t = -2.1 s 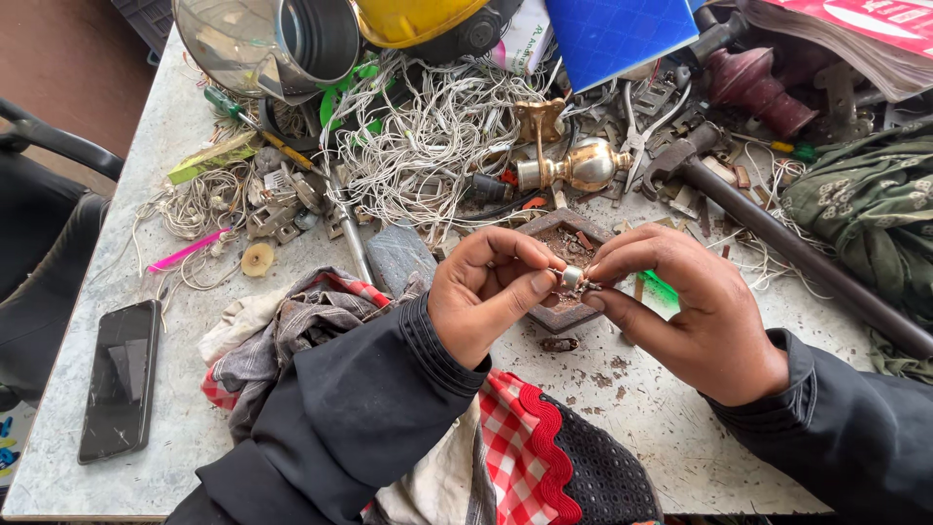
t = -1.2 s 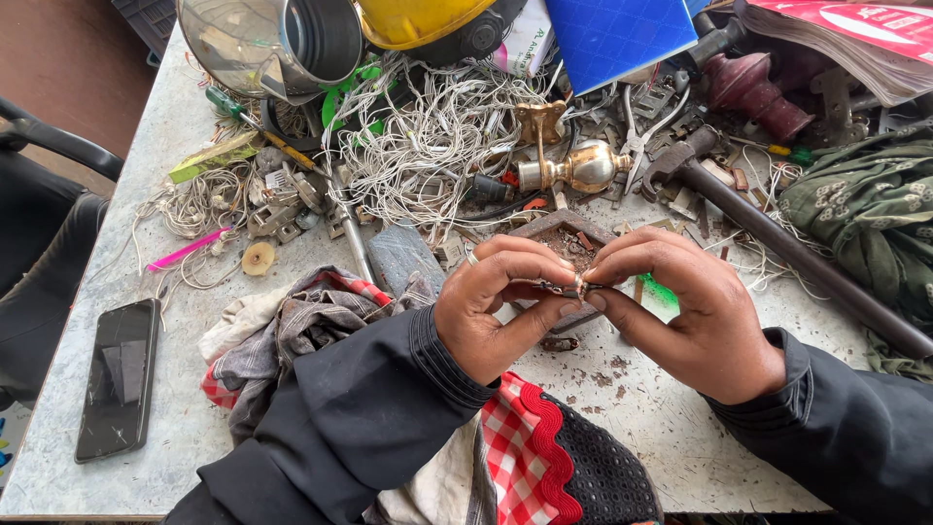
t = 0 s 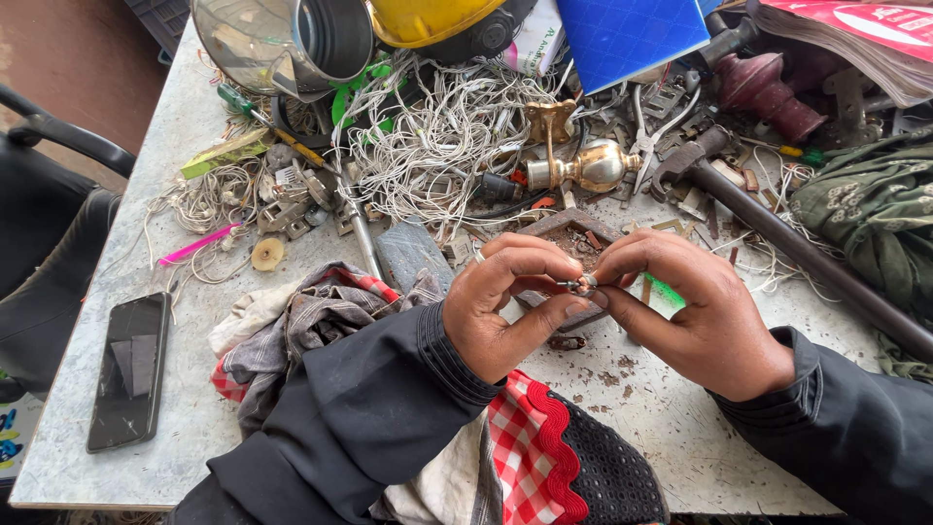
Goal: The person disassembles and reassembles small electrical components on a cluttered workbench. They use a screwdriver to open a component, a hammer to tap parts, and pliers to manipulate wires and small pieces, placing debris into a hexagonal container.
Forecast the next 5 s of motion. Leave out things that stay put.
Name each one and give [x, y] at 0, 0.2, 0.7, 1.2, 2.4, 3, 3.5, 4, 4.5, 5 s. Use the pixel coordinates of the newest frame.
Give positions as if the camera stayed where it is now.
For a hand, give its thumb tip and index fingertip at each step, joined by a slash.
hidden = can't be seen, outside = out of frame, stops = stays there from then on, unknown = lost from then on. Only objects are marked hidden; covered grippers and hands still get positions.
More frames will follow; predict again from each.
left hand: [575, 305]/[569, 270] [575, 308]/[571, 266] [574, 300]/[581, 257] [577, 305]/[580, 265] [571, 307]/[577, 275] [572, 304]/[575, 273] [578, 308]/[583, 276] [576, 308]/[582, 285] stops

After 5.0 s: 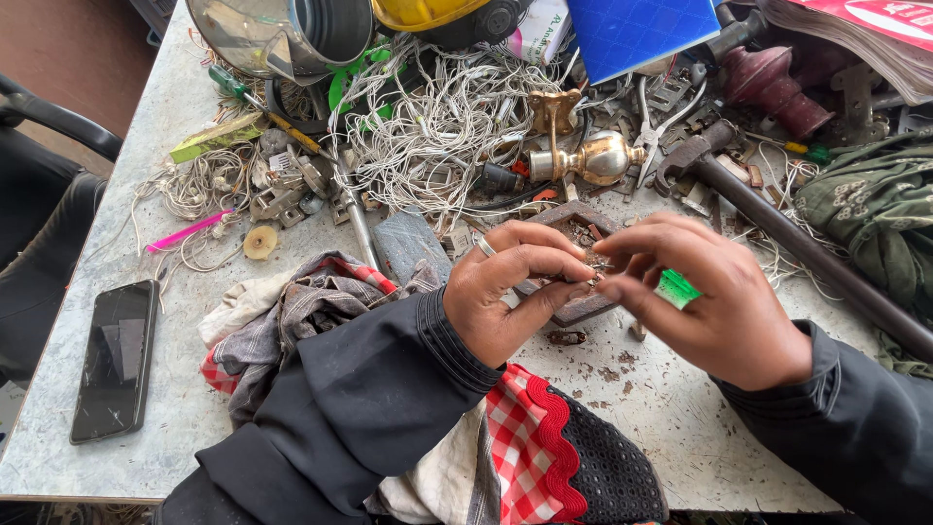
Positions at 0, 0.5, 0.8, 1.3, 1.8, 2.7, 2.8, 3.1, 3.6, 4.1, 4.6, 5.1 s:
small metal electrical component: [595, 268] [590, 276] [586, 279] [587, 284] [569, 254] [588, 269] [591, 272] [591, 276] [589, 275] [592, 273] [587, 278] [587, 286]
left hand: [574, 293]/[585, 275] [579, 295]/[586, 271] [583, 299]/[589, 264] [587, 304]/[590, 269] [567, 273]/[571, 242] [563, 272]/[571, 253] [564, 275]/[570, 259] [563, 283]/[566, 266] [547, 268]/[564, 254] [565, 285]/[569, 265] [562, 285]/[565, 268] [576, 307]/[576, 263]
right hand: [611, 290]/[608, 255] [612, 291]/[603, 256] [617, 285]/[613, 261] [612, 295]/[607, 271] [620, 283]/[618, 251] [609, 285]/[604, 265] [610, 287]/[605, 265] [609, 295]/[609, 269] [606, 290]/[614, 264] [611, 287]/[620, 264] [599, 303]/[593, 263] [603, 304]/[604, 275]

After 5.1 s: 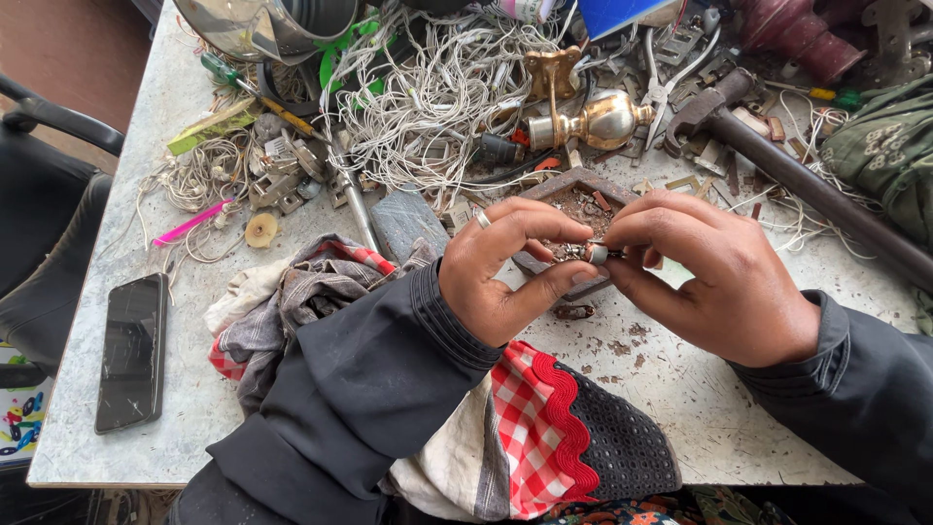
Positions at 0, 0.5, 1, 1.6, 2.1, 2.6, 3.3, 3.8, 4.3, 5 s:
small metal electrical component: [593, 254] [600, 260] [596, 256] [600, 264] [600, 267] [596, 257] [590, 244] [585, 244] [584, 247] [577, 243]
left hand: [582, 276]/[580, 230] [580, 274]/[598, 246] [577, 270]/[594, 237] [584, 280]/[600, 249] [581, 278]/[600, 251] [576, 266]/[589, 244] [560, 246]/[565, 229] [555, 241]/[557, 223] [551, 240]/[554, 236] [547, 236]/[553, 231]

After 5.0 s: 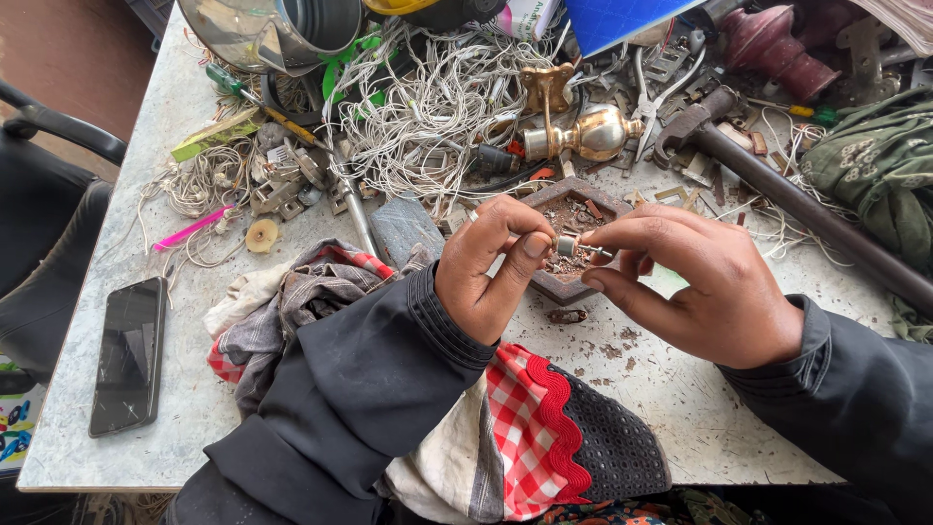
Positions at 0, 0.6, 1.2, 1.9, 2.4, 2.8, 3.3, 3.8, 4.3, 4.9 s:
small metal electrical component: [569, 246] [580, 254] [585, 265] [589, 255] [581, 243] [579, 238] [580, 236] [583, 234] [592, 236] [585, 239]
left hand: [540, 240]/[546, 235] [560, 257]/[562, 239] [579, 281]/[586, 243] [586, 280]/[582, 238] [568, 261]/[570, 230] [566, 259]/[574, 226] [563, 255]/[578, 216] [570, 258]/[581, 206] [567, 251]/[569, 228] [570, 256]/[574, 232]
right hand: [596, 284]/[595, 237] [594, 280]/[587, 253] [599, 277]/[586, 249] [605, 277]/[593, 249] [595, 271]/[594, 227] [601, 256]/[597, 229] [601, 257]/[596, 219] [598, 261]/[593, 200] [608, 260]/[600, 210] [614, 248]/[604, 226]

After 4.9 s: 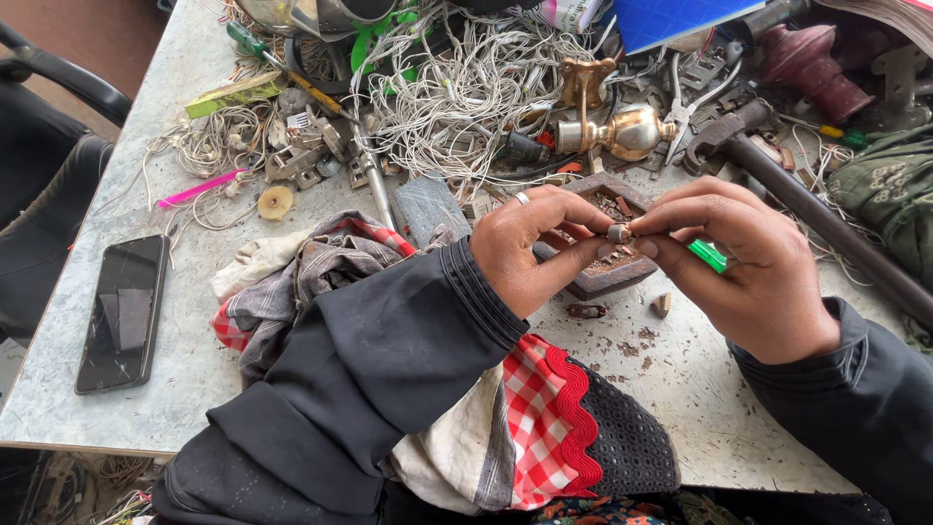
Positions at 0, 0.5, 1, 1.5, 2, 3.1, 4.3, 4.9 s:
small metal electrical component: [618, 233] [614, 240] [617, 232] [611, 237] [619, 237] [618, 254] [599, 255] [596, 257]
left hand: [600, 249]/[608, 225] [608, 263]/[620, 222] [604, 255]/[620, 213] [595, 251]/[617, 216] [610, 258]/[619, 215] [603, 268]/[605, 236] [603, 269]/[622, 241] [596, 272]/[608, 240]
right hand: [647, 244]/[640, 221] [645, 245]/[637, 222] [646, 246]/[638, 219] [641, 246]/[637, 225] [648, 243]/[644, 226] [635, 278]/[636, 264] [663, 210]/[656, 186] [908, 122]/[901, 97]

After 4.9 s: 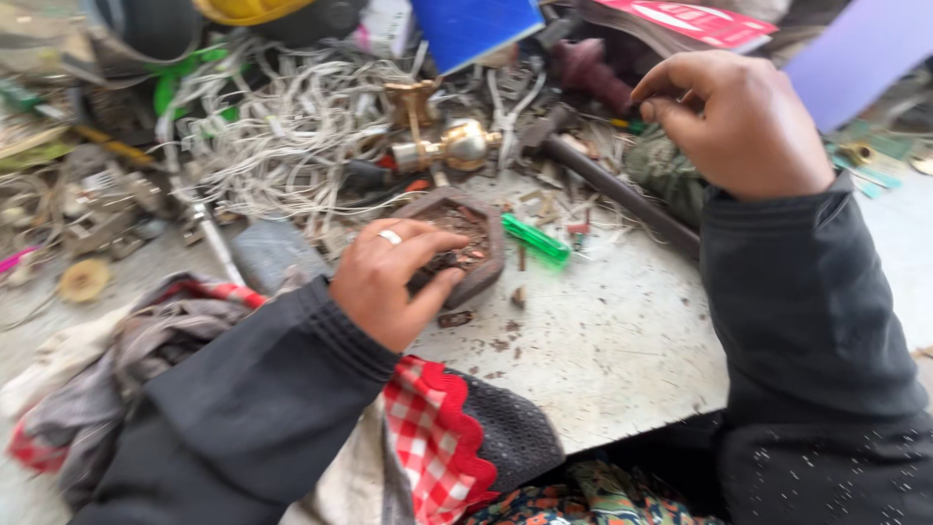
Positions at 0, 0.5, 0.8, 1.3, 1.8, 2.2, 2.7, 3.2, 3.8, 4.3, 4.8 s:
small metal electrical component: [453, 260] [446, 257] [443, 254] [443, 237] [411, 208] hidden hidden hidden [414, 218] [418, 200] [427, 215]
silver long-nose pliers: [506, 121] [506, 121] [503, 122] [507, 124] [546, 83] [565, 156] [515, 241] [465, 206] [499, 185] [470, 215] [462, 246]
left hand: [456, 273]/[460, 241] [458, 272]/[455, 242] [458, 266]/[451, 244] [450, 257]/[448, 220] [407, 224]/[419, 202] [414, 239]/[447, 209] [499, 286]/[503, 267] [477, 266]/[475, 238] [420, 231]/[410, 176] [422, 223]/[409, 180] [426, 237]/[419, 186]
right hand: [652, 108]/[645, 89] [520, 177]/[509, 144] [518, 177]/[501, 147] [526, 174]/[506, 162] [578, 85]/[568, 71] [622, 97]/[623, 84] [556, 212]/[556, 154] [500, 253]/[474, 213] [510, 227]/[493, 201] [485, 297]/[478, 243] [474, 322]/[470, 259]

